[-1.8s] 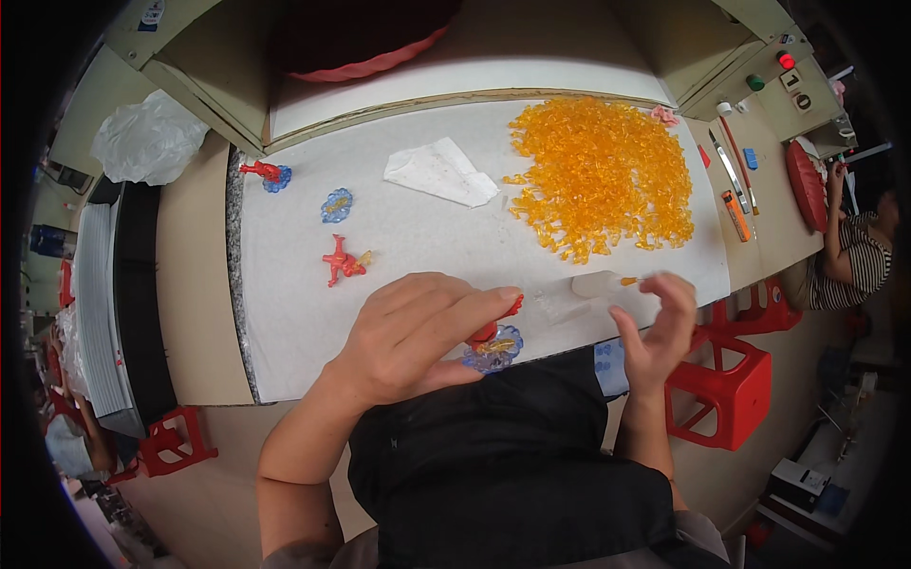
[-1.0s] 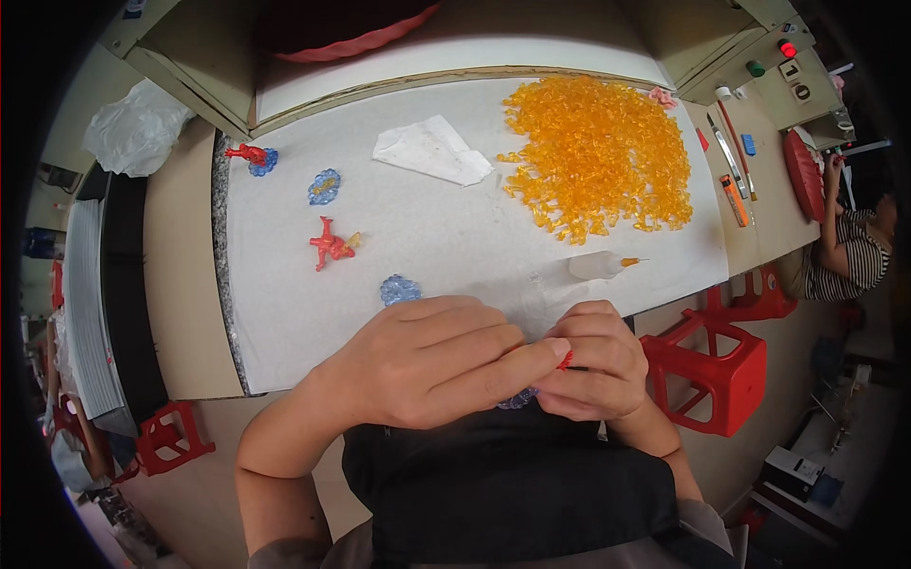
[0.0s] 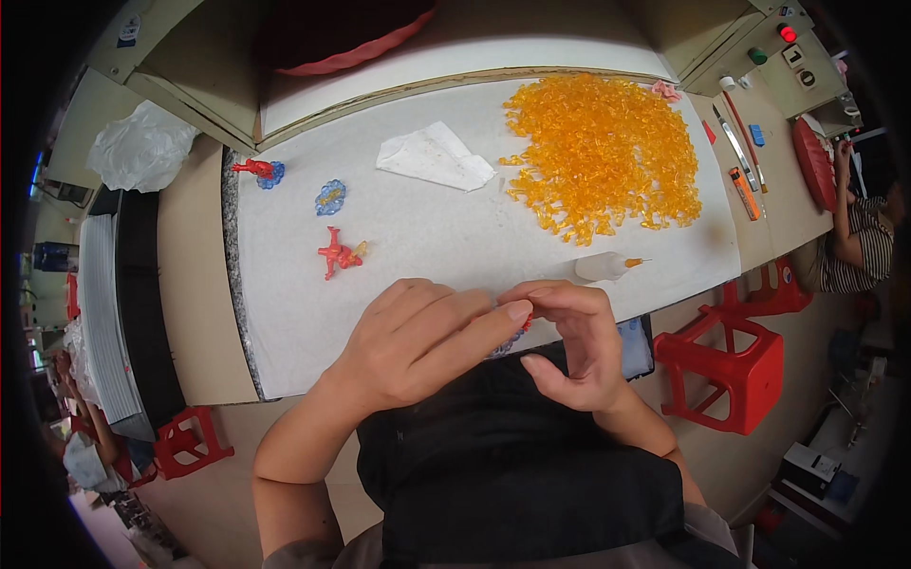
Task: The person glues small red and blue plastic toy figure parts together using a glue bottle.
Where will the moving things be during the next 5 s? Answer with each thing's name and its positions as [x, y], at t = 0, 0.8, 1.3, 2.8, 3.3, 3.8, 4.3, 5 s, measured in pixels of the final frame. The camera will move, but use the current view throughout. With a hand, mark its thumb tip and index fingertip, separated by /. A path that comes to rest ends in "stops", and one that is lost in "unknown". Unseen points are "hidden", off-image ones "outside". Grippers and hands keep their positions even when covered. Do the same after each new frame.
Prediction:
red toy figure with blue base: [515, 331] [499, 318] [506, 320] [489, 308] stops
left hand: [487, 344]/[516, 307] [485, 340]/[487, 313] [497, 348]/[506, 337] [495, 321]/[488, 277] [491, 325]/[492, 281] [488, 323]/[495, 279] [497, 313]/[493, 274] [497, 314]/[492, 275]
right hand: [513, 362]/[531, 304] [503, 331]/[532, 294] [516, 329]/[532, 286] [532, 307]/[531, 275] [528, 305]/[524, 277] [527, 302]/[525, 275] stops

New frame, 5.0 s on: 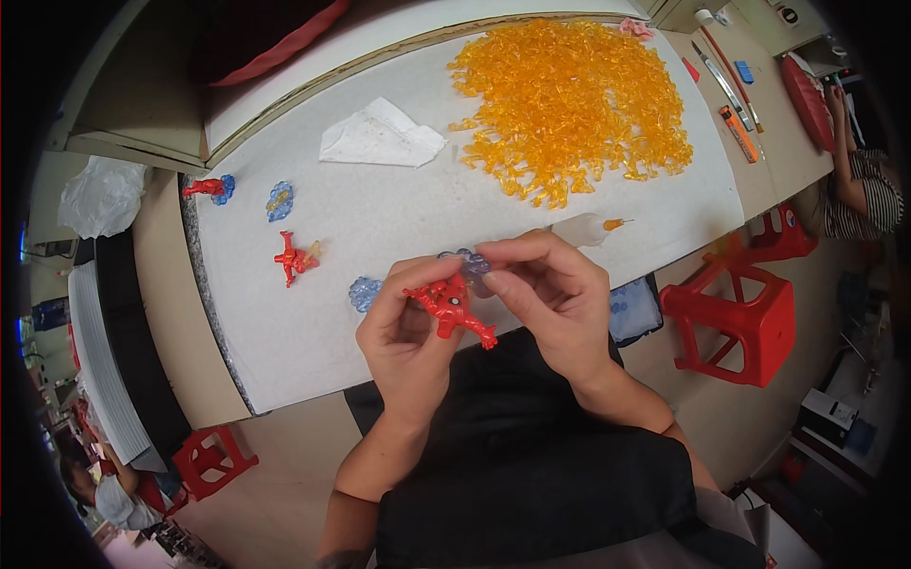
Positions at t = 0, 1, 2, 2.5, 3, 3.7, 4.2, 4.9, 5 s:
red toy figure with blue base: [454, 294] [456, 297] [446, 253] [470, 253] [468, 258] [448, 266] [432, 267] [426, 282] [419, 283]
left hand: [464, 302]/[450, 260] [453, 308]/[445, 263] [451, 268]/[444, 227] [467, 269]/[461, 230] [424, 285]/[448, 234] [399, 292]/[426, 247] [438, 296]/[432, 254] [429, 298]/[427, 263] [426, 298]/[429, 255]

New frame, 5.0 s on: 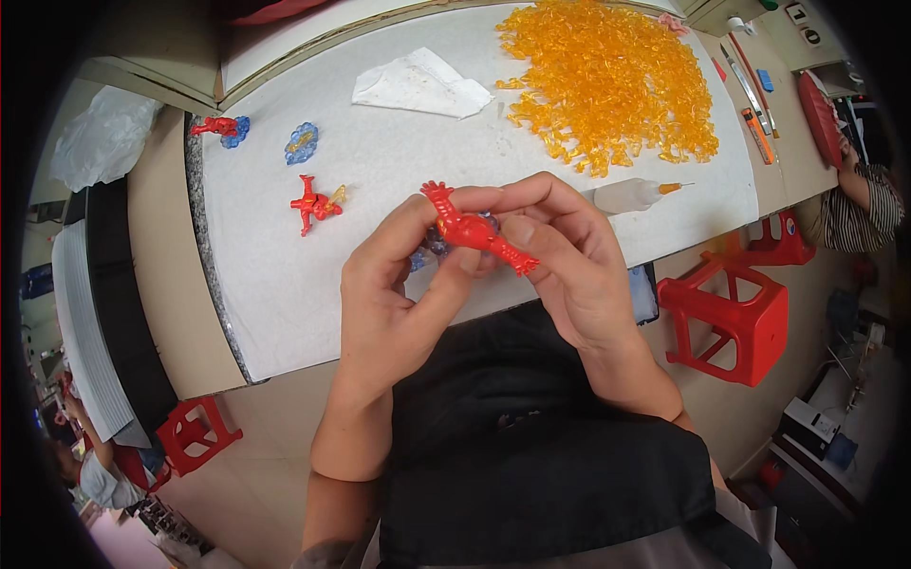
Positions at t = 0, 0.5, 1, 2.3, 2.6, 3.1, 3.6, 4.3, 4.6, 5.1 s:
red toy figure with blue base: [467, 232] [458, 227] [444, 230] [446, 225] [448, 223] [462, 196] [470, 201] [475, 204] [467, 223] [499, 246]
left hand: [473, 250]/[481, 203] [468, 251]/[482, 196] [455, 242]/[455, 180] [446, 236]/[448, 191] [452, 240]/[450, 191] [461, 221]/[451, 162] [458, 213]/[458, 168] [465, 217]/[460, 167] [463, 238]/[444, 151] [466, 245]/[462, 174]
right hand: [506, 221]/[492, 204] [508, 230]/[496, 205] [500, 238]/[495, 212] [504, 235]/[501, 213] [500, 234]/[501, 211] [503, 231]/[508, 211] [501, 227]/[496, 190] [504, 231]/[503, 197] [522, 243]/[516, 182] [529, 256]/[524, 205]

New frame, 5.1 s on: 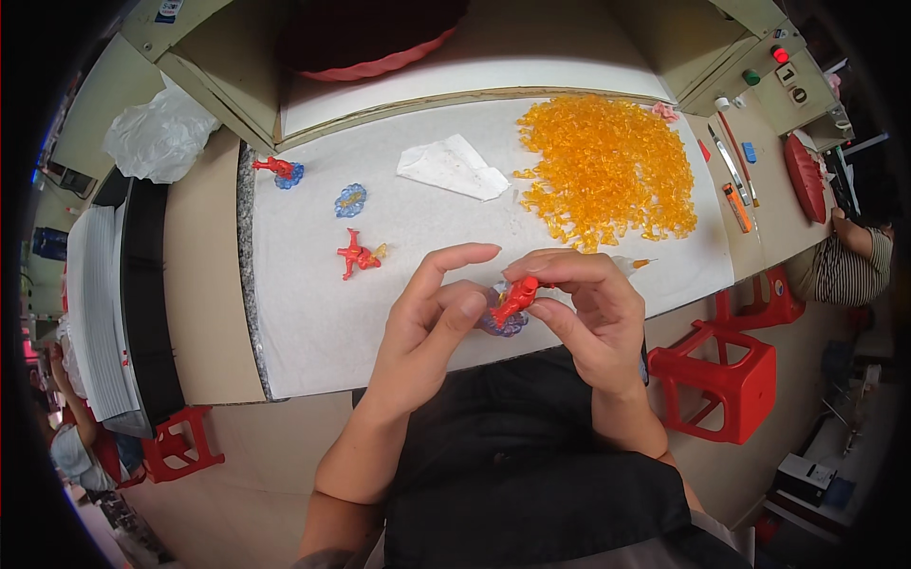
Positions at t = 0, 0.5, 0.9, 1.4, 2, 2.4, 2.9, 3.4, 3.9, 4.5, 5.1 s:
red toy figure with blue base: [510, 304] [515, 300] [512, 300] [510, 291] [520, 286] [516, 292] [511, 304] [495, 313] [487, 324] [484, 325] [504, 301]
left hand: [485, 301]/[485, 248] [495, 333]/[480, 260] [487, 325]/[477, 260] [475, 308]/[477, 273] [478, 313]/[481, 270] [478, 318]/[465, 278] [479, 315]/[472, 274] [467, 311]/[463, 282] [461, 312]/[457, 291] [458, 310]/[456, 293] [471, 311]/[462, 284]
right hand: [531, 313]/[531, 275] [537, 311]/[543, 281] [534, 309]/[539, 283] [535, 306]/[541, 276] [539, 298]/[544, 260] [530, 308]/[530, 270] [521, 313]/[521, 291] [506, 326]/[503, 309] [496, 339]/[491, 321] [491, 340]/[489, 323] [502, 316]/[509, 284]

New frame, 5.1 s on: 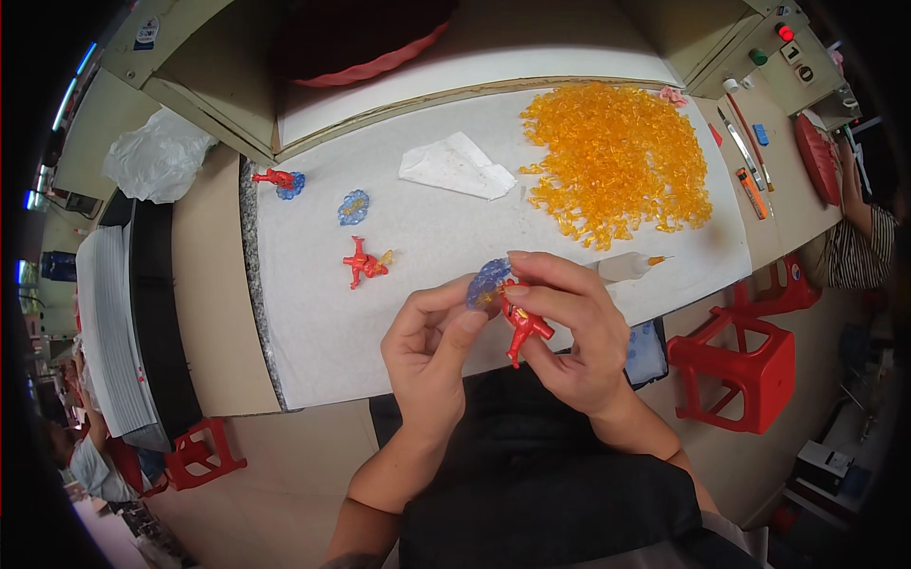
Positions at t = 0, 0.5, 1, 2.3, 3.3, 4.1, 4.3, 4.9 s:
red toy figure with blue base: [512, 306] [524, 302] [534, 303] [532, 325] [509, 329] [459, 288] stops
left hand: [479, 318]/[469, 290] [486, 311]/[484, 269] [503, 331]/[493, 262] [503, 352]/[501, 337] [476, 346]/[456, 322] [454, 331]/[429, 297] [447, 334]/[428, 298] [447, 340]/[432, 301]
right hand: [512, 321]/[516, 290] [513, 318]/[524, 288] [525, 329]/[544, 273] [524, 348]/[541, 338] [519, 349]/[534, 344] [476, 318]/[484, 304] [472, 318]/[483, 303] [469, 325]/[480, 308]

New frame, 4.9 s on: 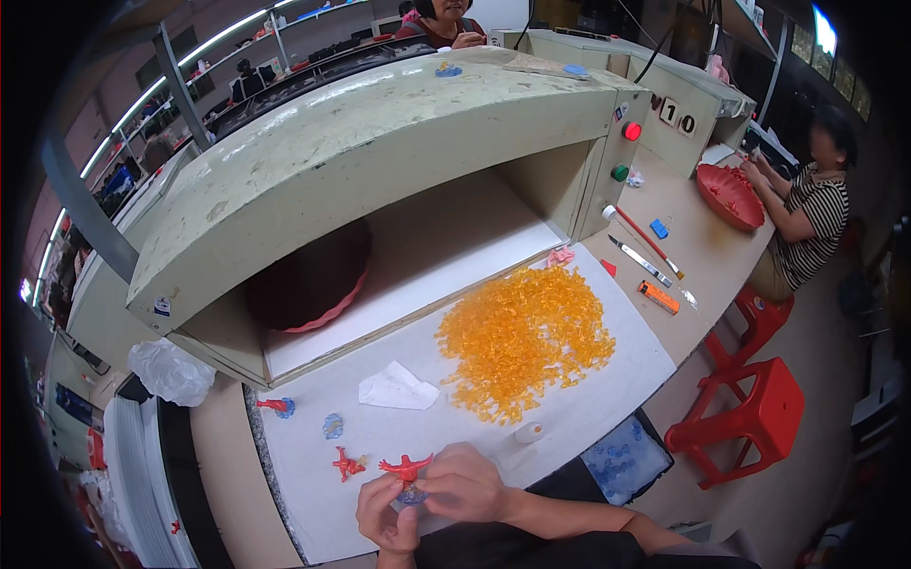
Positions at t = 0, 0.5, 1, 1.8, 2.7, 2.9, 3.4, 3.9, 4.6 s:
red toy figure with blue base: [408, 477] [398, 480] [387, 487] [415, 495] [727, 318] [570, 503] [395, 483] [390, 486] [400, 486]
left hand: [411, 507]/[395, 483] [396, 513]/[379, 479] [350, 494]/[359, 471] [418, 539]/[363, 483] [381, 498]/[381, 478] [378, 500]/[356, 475] [356, 502]/[333, 475] [361, 507]/[342, 466] [385, 514]/[362, 469]
right hand: [425, 495]/[424, 484] [419, 498]/[419, 486] [418, 515]/[417, 501] [437, 512]/[435, 505] [706, 342]/[722, 337] [576, 511]/[593, 507] [418, 506]/[419, 496] [414, 504]/[416, 497] [421, 505]/[421, 495]

